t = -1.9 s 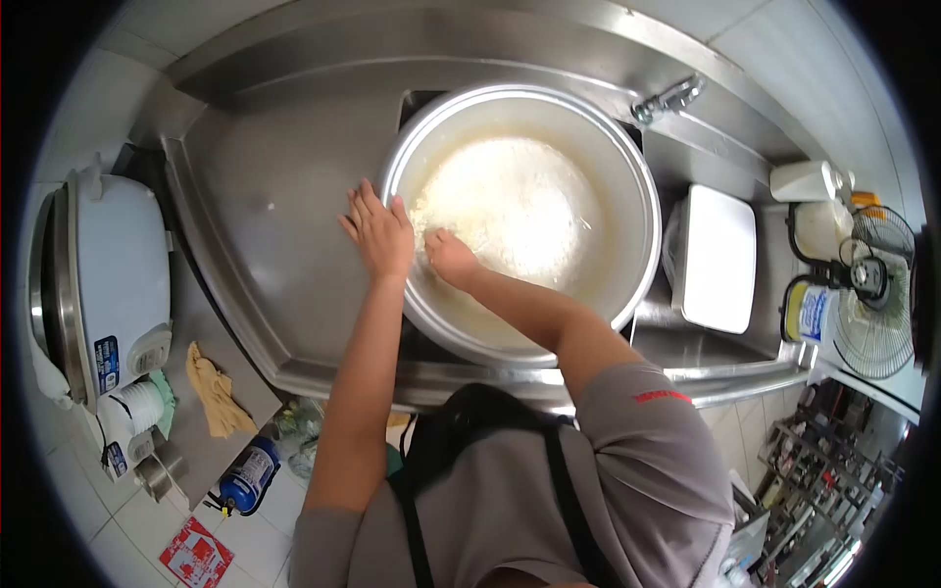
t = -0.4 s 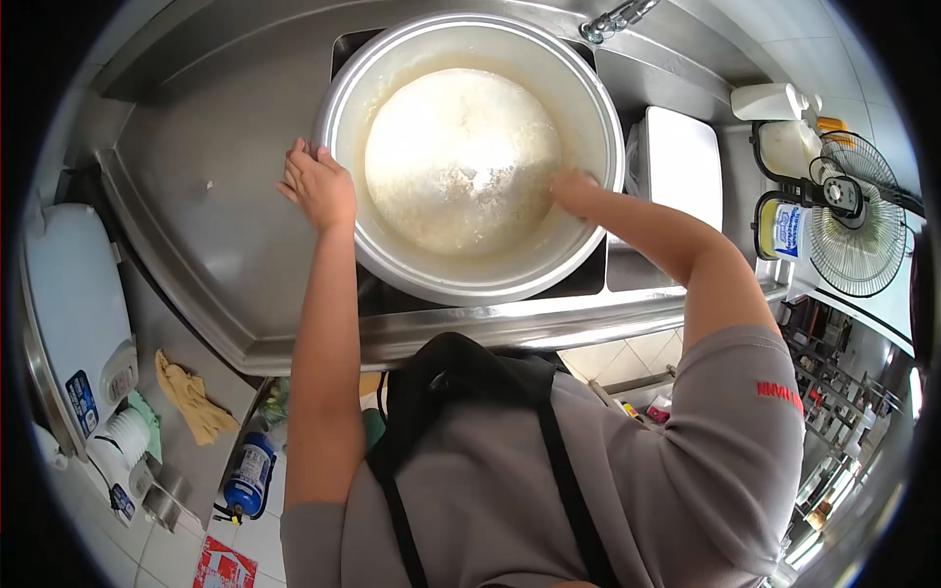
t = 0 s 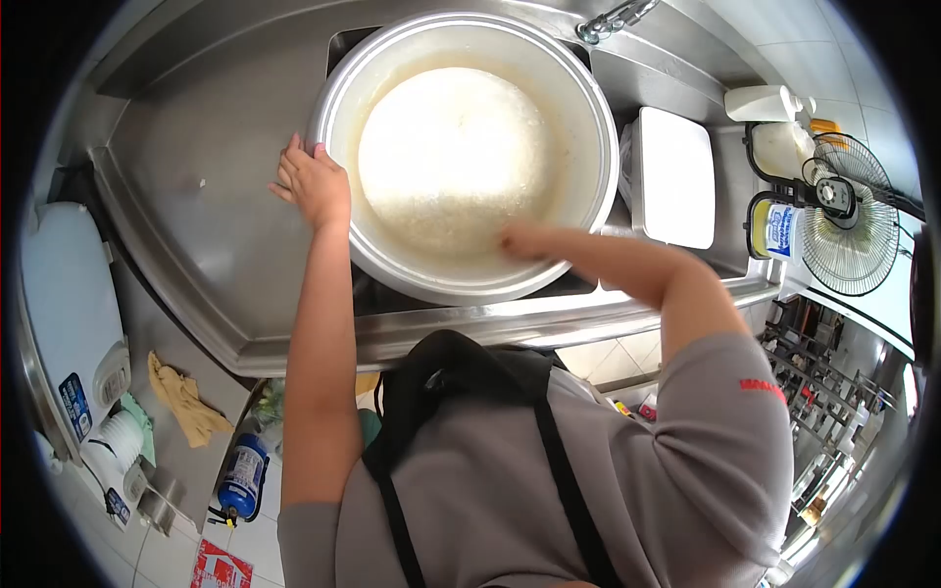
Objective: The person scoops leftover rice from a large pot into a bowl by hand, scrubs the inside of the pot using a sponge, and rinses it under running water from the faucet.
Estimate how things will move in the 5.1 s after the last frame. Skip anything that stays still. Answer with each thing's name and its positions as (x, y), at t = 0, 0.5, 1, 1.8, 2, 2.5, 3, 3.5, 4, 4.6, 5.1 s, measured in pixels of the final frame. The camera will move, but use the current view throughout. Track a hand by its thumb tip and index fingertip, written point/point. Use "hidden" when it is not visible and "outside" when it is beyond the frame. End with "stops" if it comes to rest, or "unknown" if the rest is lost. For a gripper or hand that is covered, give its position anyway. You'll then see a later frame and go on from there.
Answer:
right hand: (497, 240)/(493, 238) (512, 216)/(512, 215) (559, 144)/(556, 133) (498, 144)/(507, 155) (503, 145)/(504, 149) (483, 168)/(482, 160) (489, 174)/(488, 165) (463, 172)/(464, 164) (431, 190)/(429, 183) (409, 208)/(406, 204) (485, 205)/(485, 200)

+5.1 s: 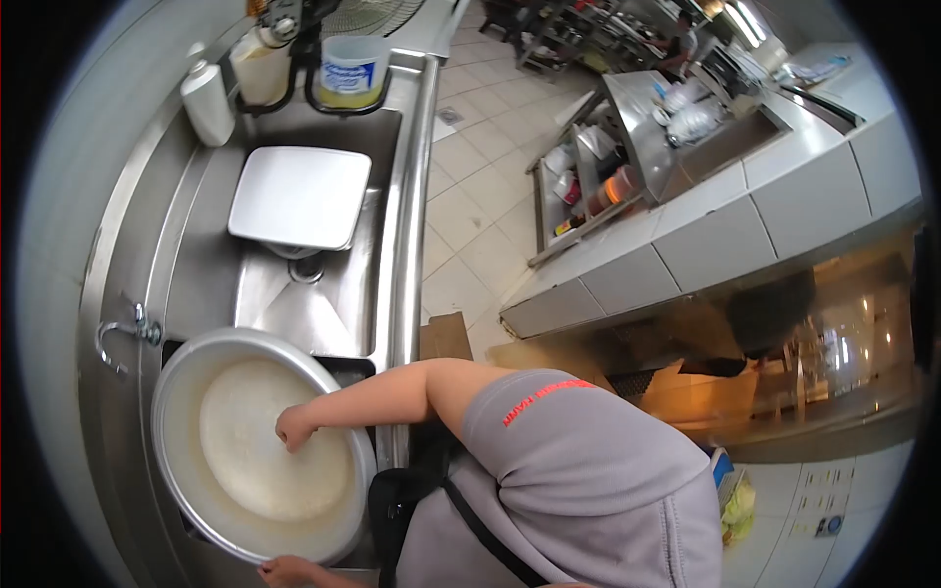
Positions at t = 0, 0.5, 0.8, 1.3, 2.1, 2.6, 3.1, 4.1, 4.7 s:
small red bottle cap: hidden hidden hidden hidden (176, 308) (160, 281) stops
clear plastic tub of rice scraps: (259, 68) (259, 68) (259, 68) (259, 68) (259, 68) (259, 68) (246, 67) (197, 7) (270, 289)
left hand: (262, 565)/(259, 569) (263, 564)/(260, 568) (264, 562)/(257, 569) (265, 564)/(260, 571) (312, 576)/(314, 573) (333, 565)/(337, 562) (328, 563)/(333, 561) (330, 565)/(337, 560) (316, 568)/(323, 559)
right hand: (299, 452)/(297, 446) (269, 387)/(271, 384) (212, 444)/(211, 442) (343, 470)/(336, 472) (177, 327)/(171, 310) (185, 139)/(190, 125) (236, 64)/(241, 66) outside (287, 289)/(282, 288)

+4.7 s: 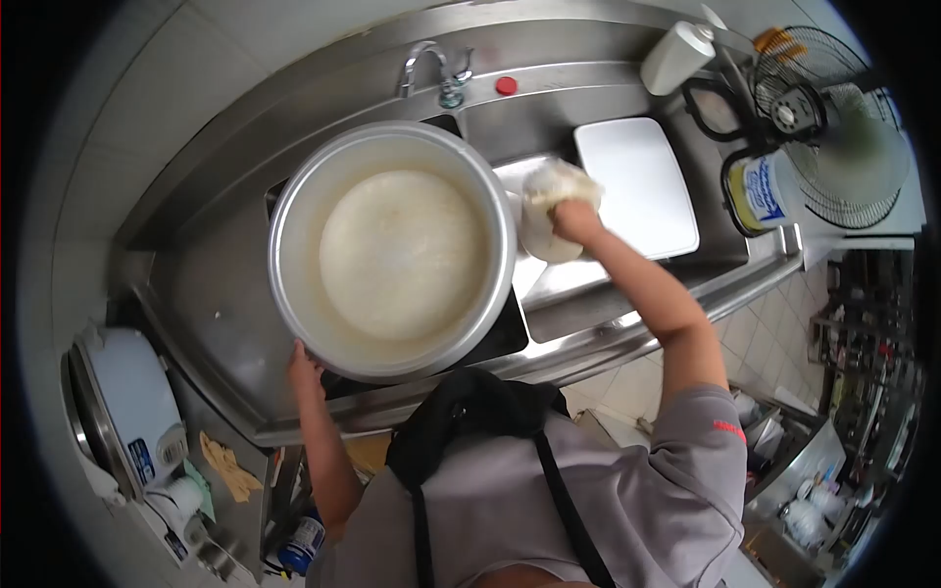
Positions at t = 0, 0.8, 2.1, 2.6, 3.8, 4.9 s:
large metal rice pot: (393, 251) (346, 259) (338, 268) (356, 263) (351, 257) (329, 266)
clear plastic tub of rice scraps: (556, 213) (535, 279) stops
left hand: (293, 338)/(305, 339) (238, 321)/(251, 341) (229, 329)/(243, 347) (229, 327)/(243, 339) (225, 322)/(241, 345) (218, 326)/(235, 350)
right hand: (561, 229)/(559, 222) (380, 202)/(380, 177) (324, 366)/(332, 358) (366, 286)/(366, 298) (561, 235)/(557, 238) (397, 319)/(399, 312)

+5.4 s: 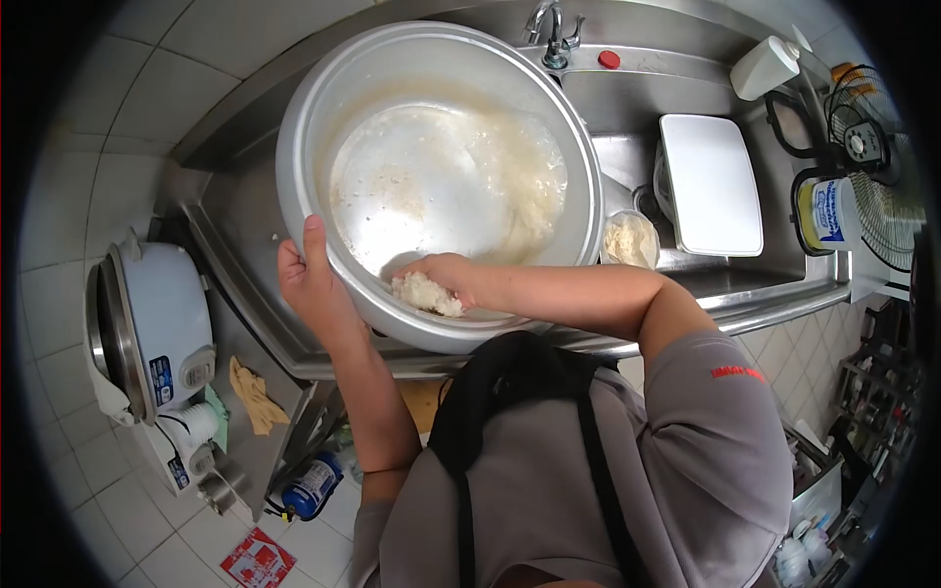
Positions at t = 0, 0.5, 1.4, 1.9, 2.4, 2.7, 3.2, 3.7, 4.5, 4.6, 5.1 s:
large metal rice pot: (440, 187) (451, 182) (456, 180) (455, 178) (444, 175) (432, 175) (437, 183) (448, 180) (471, 180) (471, 179) (457, 174)
left hand: (308, 221)/(319, 249) (309, 218)/(321, 239) (307, 213)/(320, 236) (306, 210)/(321, 234) (306, 212)/(319, 235) (303, 211)/(314, 241) (308, 215)/(319, 237) (310, 215)/(322, 230) (314, 208)/(325, 223) (312, 209)/(324, 228) (307, 208)/(322, 232)
right hand: (400, 270)/(397, 280) (470, 195)/(463, 205) (624, 220)/(623, 224) (641, 229)/(647, 231) (486, 151)/(485, 131) (501, 198)/(504, 191) (440, 289)/(446, 284) (419, 229)/(423, 243) (630, 236)/(624, 229) (630, 237)/(629, 234) (590, 133)/(591, 134)

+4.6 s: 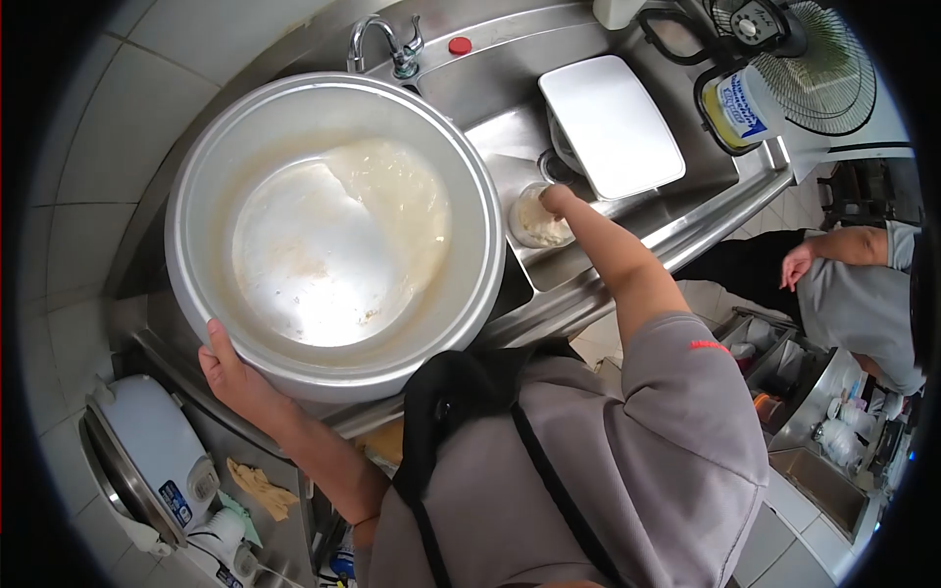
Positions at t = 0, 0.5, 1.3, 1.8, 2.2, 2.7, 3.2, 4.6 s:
large metal rice pot: (335, 237) (320, 239) (321, 240) (314, 251) (312, 253) (323, 242) (337, 221) (312, 240)
right hand: (545, 208)/(543, 205) (452, 131)/(456, 130) (410, 270)/(416, 265) (319, 364)/(328, 365) (334, 253)/(340, 263) (512, 189)/(518, 189) (523, 214)/(526, 203) (427, 163)/(421, 168)

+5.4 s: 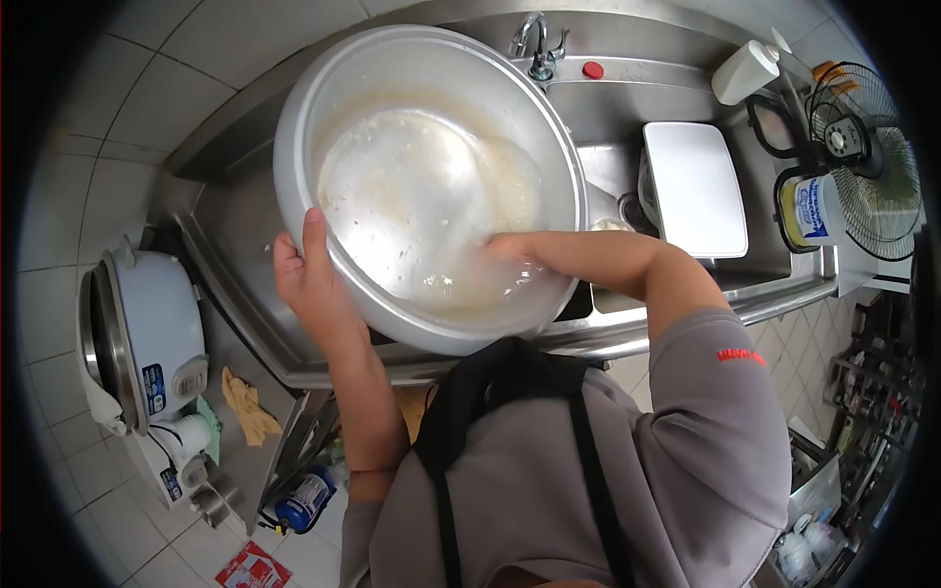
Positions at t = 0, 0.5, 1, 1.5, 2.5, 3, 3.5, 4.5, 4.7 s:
large metal rice pot: (429, 190) (437, 190) (447, 187) (456, 188) (377, 212) (311, 245) (306, 257) (324, 241) (332, 234)
left hand: (310, 214)/(319, 235) (310, 210)/(319, 234) (302, 192)/(317, 196) (300, 198)/(314, 197) (171, 273)/(199, 235) (154, 299)/(169, 276) (163, 301)/(189, 282) (207, 250)/(247, 279) (232, 233)/(272, 275)
right hand: (473, 259)/(478, 264) (407, 294)/(416, 306) (466, 217)/(473, 228) (603, 224)/(606, 232) (553, 132)/(546, 145) (457, 169)/(443, 175) (445, 179)/(432, 188) (447, 195)/(433, 204) (448, 198)/(432, 203)

